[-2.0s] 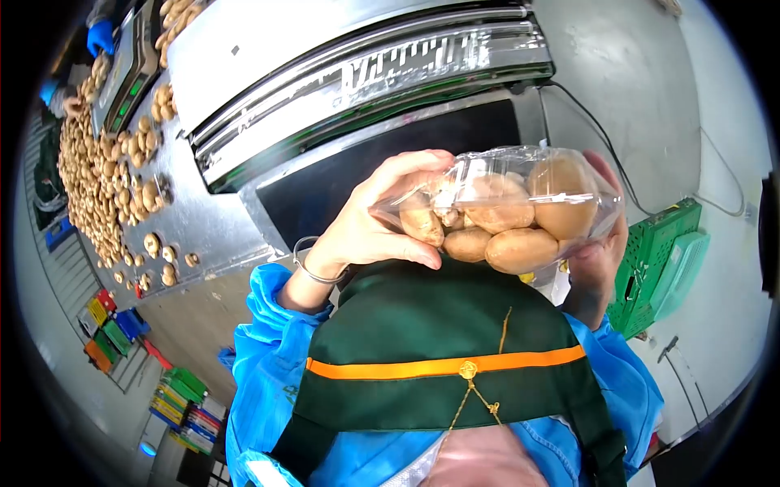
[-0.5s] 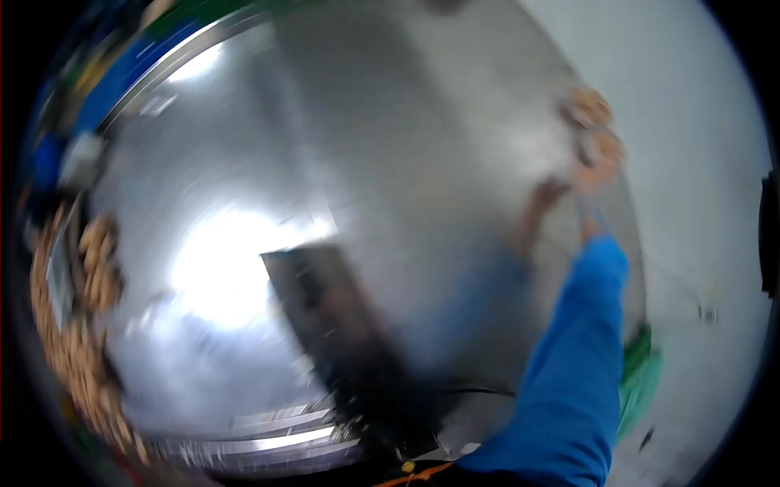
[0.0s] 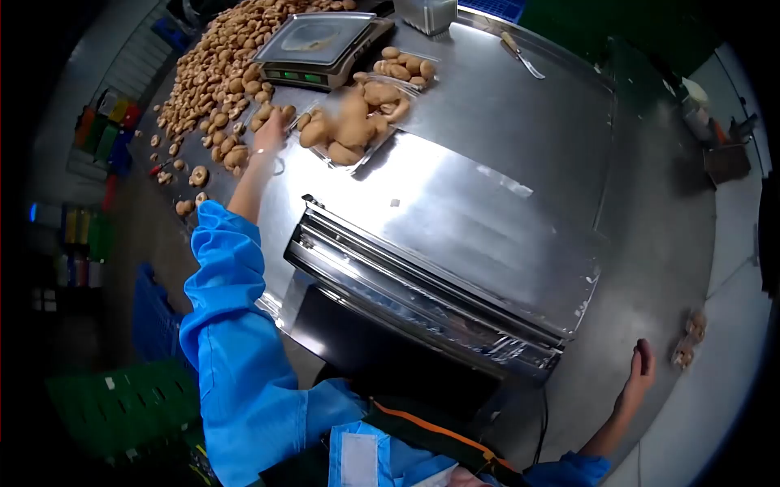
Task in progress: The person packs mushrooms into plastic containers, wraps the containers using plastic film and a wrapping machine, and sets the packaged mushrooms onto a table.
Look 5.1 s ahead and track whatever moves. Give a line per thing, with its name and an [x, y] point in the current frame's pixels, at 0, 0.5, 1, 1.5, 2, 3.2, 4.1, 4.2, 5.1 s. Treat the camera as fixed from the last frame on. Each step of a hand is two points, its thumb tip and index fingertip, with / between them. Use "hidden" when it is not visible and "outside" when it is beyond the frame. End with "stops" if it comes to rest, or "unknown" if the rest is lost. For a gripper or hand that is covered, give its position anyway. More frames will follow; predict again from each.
clear plastic tray of mushrooms: [351, 128] [384, 128] [452, 233] [455, 233] [474, 242] [441, 275] [360, 426] [368, 409] [348, 396]
clear plastic wrapping film: [439, 310] [439, 310] [439, 310] [439, 310] [439, 310] [475, 222] [358, 379] [358, 363] [359, 312]
left hand: [275, 114]/[285, 121] [319, 148]/[316, 121] [380, 210]/[389, 192] [407, 237]/[422, 207] [411, 248]/[419, 212] [341, 72]/[367, 88] [276, 352]/[337, 356] [278, 332]/[329, 353] [313, 363]/[318, 366]
right hand: [640, 347]/[644, 335] [418, 94]/[425, 85] [479, 283]/[495, 276] [450, 274]/[476, 231] [510, 283]/[536, 252] [671, 219]/[659, 222] [470, 436]/[469, 393] [455, 415]/[448, 388] [403, 400]/[394, 407]

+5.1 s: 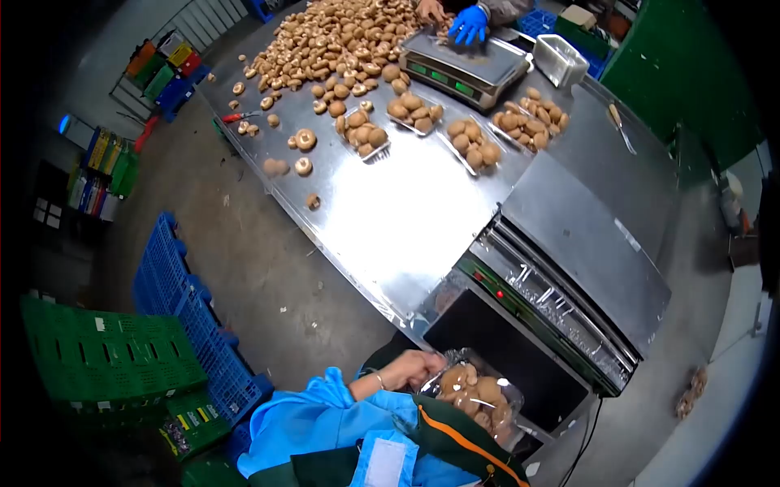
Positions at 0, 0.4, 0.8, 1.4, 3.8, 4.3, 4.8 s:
clear plastic tray of mushrooms: [478, 399] [478, 415] [468, 433] [466, 386] hidden [672, 428] [672, 428]
left hand: [435, 366]/[440, 369] [477, 394]/[482, 398] [491, 414]/[498, 424] [433, 365]/[454, 341] unknown
right hand: [505, 407]/[493, 413] [506, 395]/[495, 388] [508, 451]/[483, 407] [539, 410]/[504, 378] unknown

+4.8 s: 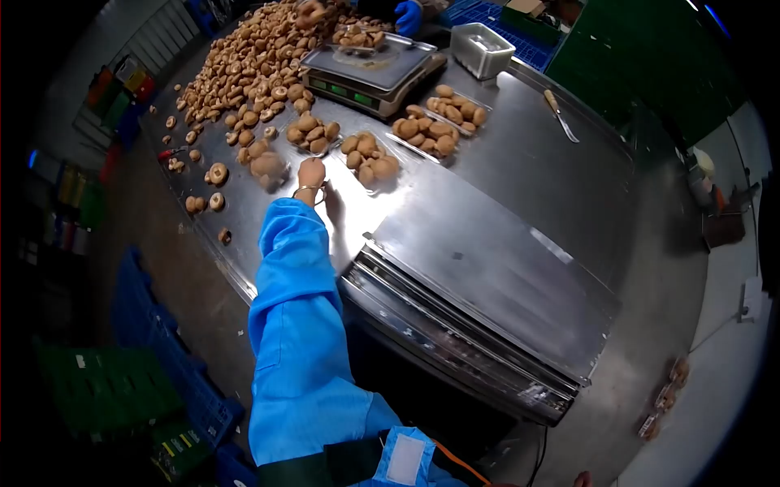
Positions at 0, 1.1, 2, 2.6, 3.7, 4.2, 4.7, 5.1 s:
clear plastic tray of mushrooms: [369, 161] [287, 140] [517, 313] [517, 313] [500, 371] [406, 412] [368, 425] [369, 438]
clear plastic wrapping film: [457, 343] [457, 343] [457, 343] [457, 361] [491, 322] [435, 363] [463, 338] [463, 338]
left hand: [317, 158]/[320, 162] [258, 153]/[268, 141] [457, 307]/[453, 275] [378, 321]/[361, 330] [463, 290]/[484, 292] [375, 339]/[377, 356] [293, 353]/[301, 371] [350, 409]/[363, 410]
right hand: [583, 475]/[584, 472] [443, 283]/[457, 259] [559, 360]/[585, 341] [537, 423]/[530, 437] [579, 358]/[555, 336] [485, 432]/[459, 421] [466, 469]/[449, 469] [423, 443]/[412, 437]

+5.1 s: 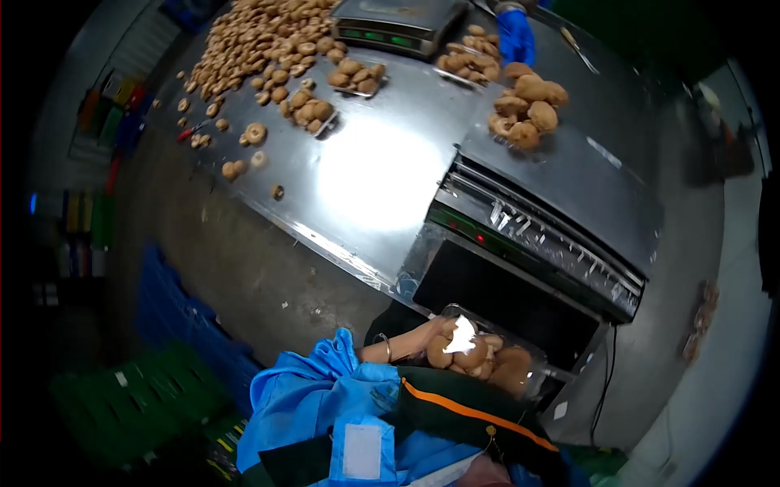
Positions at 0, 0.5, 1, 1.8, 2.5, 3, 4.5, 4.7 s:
clear plastic tray of mushrooms: [481, 358] [585, 362] [652, 383] [676, 378] [683, 369] stops
clear plastic tray of mushrooms: [526, 107] [526, 107] [526, 107] [526, 107] [585, 182] stops
left hand: [460, 330]/[471, 330] [583, 355]/[605, 327] [601, 128]/[597, 81] [612, 206]/[620, 159] [598, 209]/[609, 177] [586, 186]/[595, 152] [579, 171]/[578, 150] [589, 198]/[587, 139]
right hand: [530, 352]/[516, 351] [612, 380]/[604, 350] [664, 391]/[659, 383] [675, 379]/[672, 380] [622, 221]/[636, 173] [599, 207]/[607, 193] [606, 195]/[620, 164] [597, 207]/[623, 163]

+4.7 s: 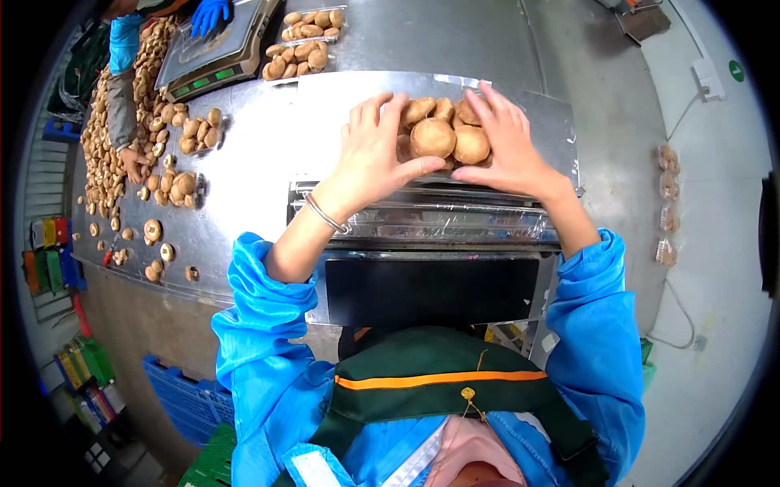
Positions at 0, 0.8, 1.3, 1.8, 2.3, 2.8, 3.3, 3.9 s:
clear plastic tray of mushrooms: [441, 134] [453, 136] [463, 141] [466, 140] [469, 136] [473, 145] stops
clear plastic wrapping film: [433, 223] [433, 223] [433, 223] [433, 223] [433, 223] [433, 223] [444, 209] [486, 147]
brown mushroom: hidden [444, 107] [456, 78] [473, 128] [457, 133] [461, 142] stops
left hand: [436, 165]/[405, 96] [448, 177]/[425, 108] [451, 162]/[432, 105] [446, 142]/[426, 94] [441, 136]/[430, 90] [457, 175]/[440, 104] [381, 215]/[360, 216] [262, 63]/[281, 76]
right hand: [461, 163]/[474, 95] [480, 164]/[495, 111] [475, 82]/[468, 71] [493, 146]/[492, 123] [486, 153]/[493, 99] [512, 156]/[533, 107] [520, 222]/[532, 223] [697, 172]/[700, 175]

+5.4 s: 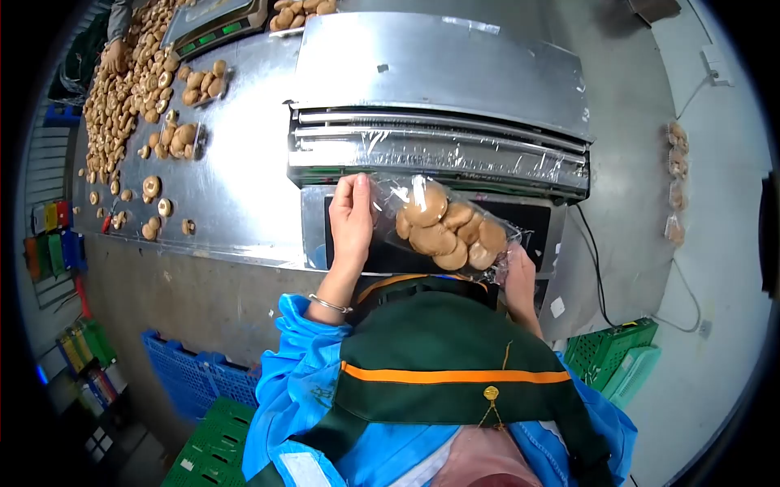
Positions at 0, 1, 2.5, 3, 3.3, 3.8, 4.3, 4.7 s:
clear plastic tray of mushrooms: [451, 228] [413, 309] hidden [674, 253] [674, 253] hidden hidden hidden
clear plastic tray of mushrooms: [179, 140] [179, 140] [179, 140] [179, 140] [179, 140] [188, 139] [174, 124] [376, 40]
left hand: [361, 179]/[371, 188] [332, 250]/[387, 233] unknown
right hand: [514, 247]/[499, 256] [475, 358]/[461, 325] unknown

